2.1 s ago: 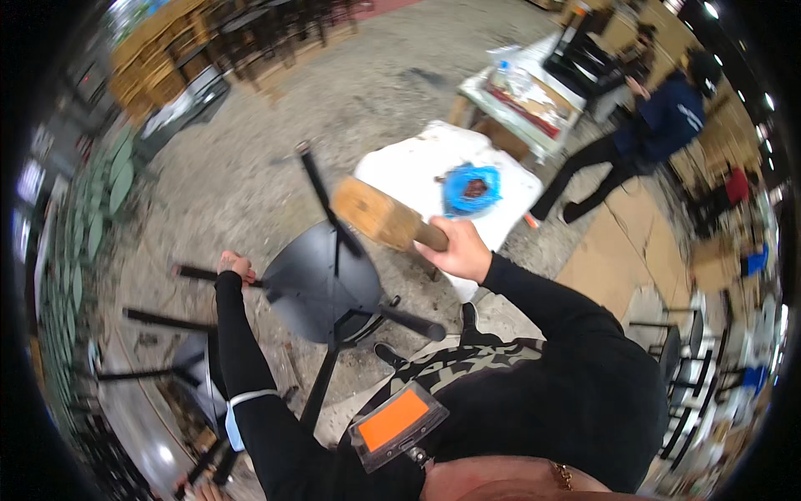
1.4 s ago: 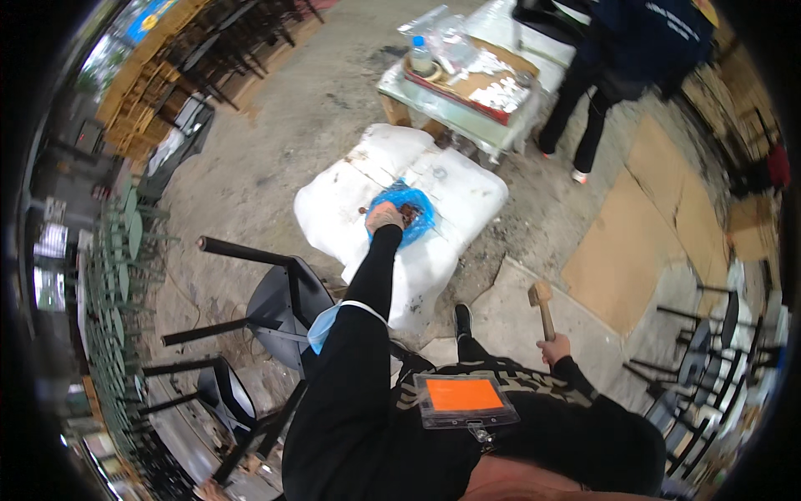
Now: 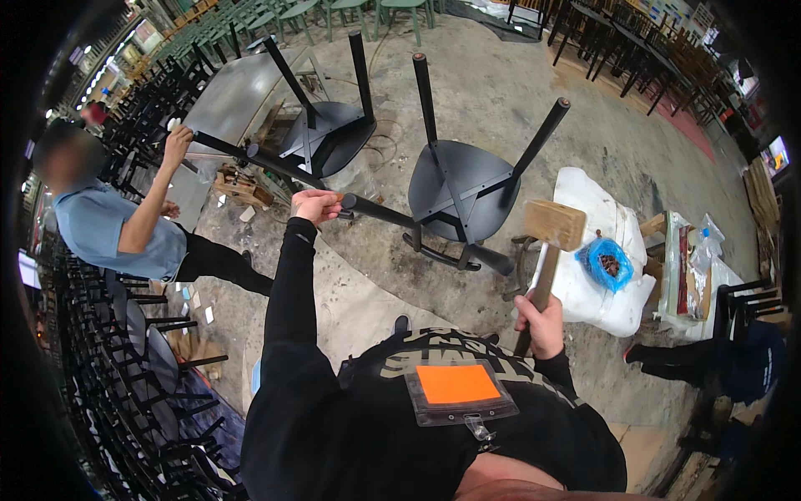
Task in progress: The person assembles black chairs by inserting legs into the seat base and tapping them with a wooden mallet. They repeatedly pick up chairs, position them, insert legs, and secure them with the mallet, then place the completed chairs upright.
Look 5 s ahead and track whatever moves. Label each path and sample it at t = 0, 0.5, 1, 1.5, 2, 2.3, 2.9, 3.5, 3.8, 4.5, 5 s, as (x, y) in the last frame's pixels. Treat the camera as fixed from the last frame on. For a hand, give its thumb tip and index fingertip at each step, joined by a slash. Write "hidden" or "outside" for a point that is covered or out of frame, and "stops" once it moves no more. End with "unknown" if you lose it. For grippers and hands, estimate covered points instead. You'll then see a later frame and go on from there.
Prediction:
wooden mallet: (549, 254) (468, 246) (411, 218) (377, 206) (366, 198) (365, 201) (377, 203) (385, 207) (391, 200) (388, 199) (340, 191)
left hand: (334, 196)/(335, 196) (347, 196)/(348, 198) (347, 196)/(349, 196) (349, 196)/(350, 196) (350, 197)/(351, 198) (350, 197)/(349, 197) (389, 216)/(371, 196) (390, 209)/(375, 195) (388, 210)/(375, 196) (391, 211)/(375, 196) (399, 210)/(385, 197)
right hand: (519, 300)/(527, 303) (447, 295)/(456, 298) (412, 266)/(420, 261) (387, 248)/(397, 249) (375, 243)/(394, 239) (383, 242)/(401, 237) (387, 242)/(403, 241) (392, 231)/(394, 247) (396, 228)/(396, 245) (389, 237)/(395, 246) (362, 243)/(377, 234)

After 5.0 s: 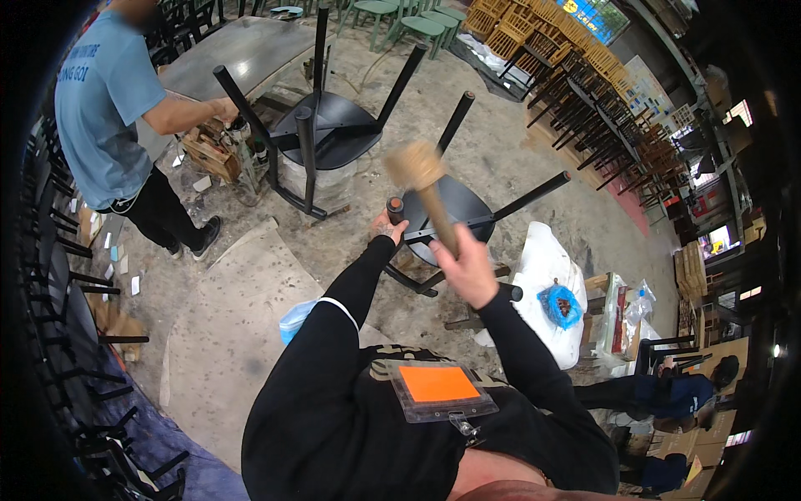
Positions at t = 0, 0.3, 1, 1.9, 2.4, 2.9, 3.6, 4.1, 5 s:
wooden mallet: (428, 194) (664, 332) (470, 187) (486, 433) (488, 448) (565, 395) (567, 297) (569, 305) (547, 313)
small brown chair foot glide: hidden hidden hidden hidden hidden hidden (560, 329) (537, 286) (523, 286)
left hand: (411, 225)/(397, 209) (402, 219)/(389, 205) (409, 223)/(399, 210) (524, 322)/(519, 323) (549, 302)/(545, 300) (577, 310)/(577, 313) (537, 322)/(533, 326) (507, 276)/(508, 285) (504, 278)/(499, 280)
right hand: (441, 248)/(454, 243) (556, 299)/(559, 258) (462, 243)/(469, 237) (473, 442)/(469, 448) (480, 456)/(473, 463) (549, 406)/(547, 410) (548, 327)/(544, 329) (545, 324)/(541, 327) (531, 342)/(528, 346)

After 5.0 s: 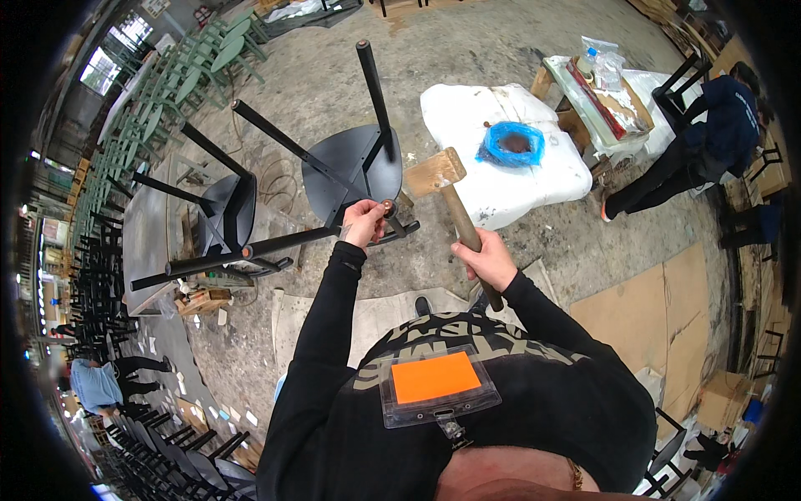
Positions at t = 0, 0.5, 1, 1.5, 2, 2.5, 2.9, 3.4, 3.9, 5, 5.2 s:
wooden mallet: (451, 198) (418, 210) (418, 209) (417, 213) (646, 394) (676, 385) (478, 196) (474, 176) (486, 171) (481, 168) (481, 168)
black wooden chair: (352, 178) (352, 178) (352, 178) (351, 178) (348, 182) (343, 182) (348, 177) (358, 169) (359, 158) (327, 172) (325, 160)
left hand: (382, 205)/(382, 210) (384, 208)/(385, 214) (388, 207)/(389, 214) (403, 225)/(379, 202) (402, 213)/(390, 201) (401, 210)/(388, 200) (403, 206)/(392, 194) (393, 218)/(375, 203) (368, 249)/(340, 217) (292, 236)/(282, 231) (283, 224)/(276, 222)
right hand: (455, 247)/(460, 249) (441, 249)/(457, 242) (446, 250)/(460, 240) (444, 256)/(458, 245) (524, 306)/(525, 267) (567, 290)/(550, 259) (477, 241)/(490, 236) (495, 207)/(500, 196) (508, 192)/(511, 177) (384, 224)/(388, 204) (375, 208)/(379, 197)

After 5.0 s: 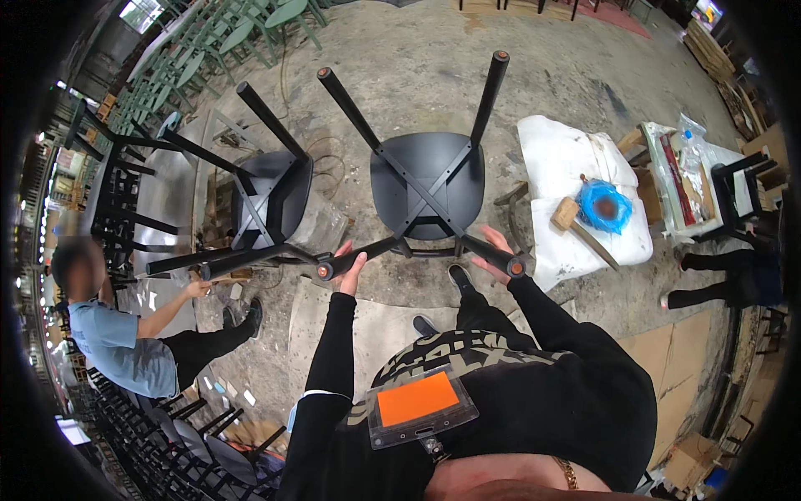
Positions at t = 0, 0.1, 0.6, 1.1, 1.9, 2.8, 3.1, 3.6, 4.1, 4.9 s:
black wooden chair: (427, 188) (431, 178) (434, 156) (429, 181) (433, 413) (611, 464) (669, 450) (706, 431) (704, 418) (672, 455)
left hand: (367, 248)/(352, 237) (363, 236)/(352, 230) (340, 136)/(333, 138) (293, 220)/(280, 208) (466, 462)/(463, 446) (689, 437)/(676, 447) (735, 395)/(730, 403) unknown
right hand: (476, 260)/(482, 239) (475, 245)/(479, 232) (483, 109)/(490, 104) (489, 62)/(489, 52) (389, 484)/(388, 472) outside outside (678, 486)/(678, 485) (678, 468)/(678, 467) (678, 484)/(672, 479)

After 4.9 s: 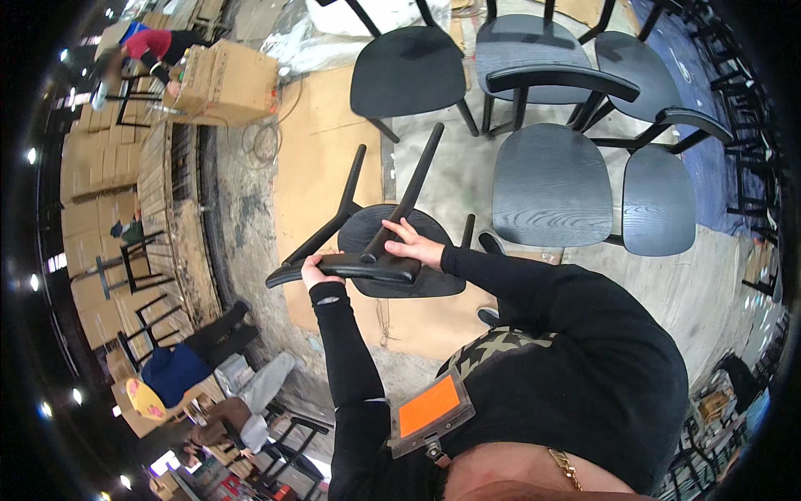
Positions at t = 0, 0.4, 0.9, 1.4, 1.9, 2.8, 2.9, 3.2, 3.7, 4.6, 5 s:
black wooden chair: (394, 250) (406, 221) (408, 163) (408, 163) (411, 174) (415, 200) (415, 200) (415, 200) (415, 200) (415, 200) hidden
left hand: (317, 254)/(317, 256) (330, 165)/(331, 167) (380, 208)/(382, 205) (377, 278)/(389, 283) (384, 219)/(395, 220) (397, 278)/(399, 281) (403, 278)/(403, 282) (429, 283)/(430, 283) (496, 302)/(489, 308) (598, 299)/(599, 294) (645, 327)/(642, 327)
right hand: (386, 248)/(384, 220) (419, 152)/(417, 155) (387, 180)/(388, 172) (470, 233)/(481, 231) (456, 197)/(470, 197) (512, 382)/(514, 384) (516, 392)/(518, 394) (513, 377)/(512, 377) (544, 387)/(542, 386) (491, 394)/(485, 394) (502, 371)/(496, 368)

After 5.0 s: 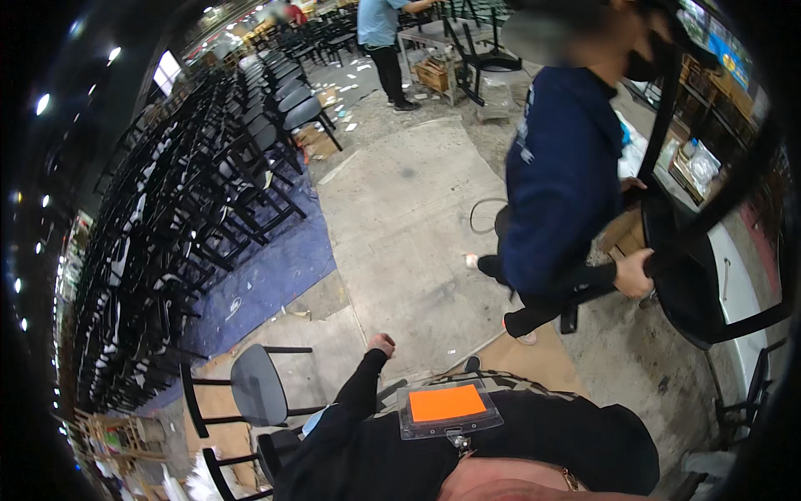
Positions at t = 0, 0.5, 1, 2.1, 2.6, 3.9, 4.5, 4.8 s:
black wooden chair: (492, 60) (492, 60) (492, 60) (492, 60) (492, 60) (514, 55) (557, 93) (557, 102)
left hand: (393, 344)/(397, 344) (375, 289)/(377, 293) (425, 172)/(430, 170) (426, 59)/(429, 73) (431, 31)/(439, 41) (470, 32)/(470, 39) (518, 68)/(519, 75) (518, 76)/(518, 85)
right hand: (540, 394)/(543, 395) (514, 339)/(518, 342) (526, 280)/(530, 288) (522, 102)/(520, 106) (482, 61)/(478, 71) (507, 62)/(505, 64) (552, 101)/(549, 102) (547, 111)/(544, 112)

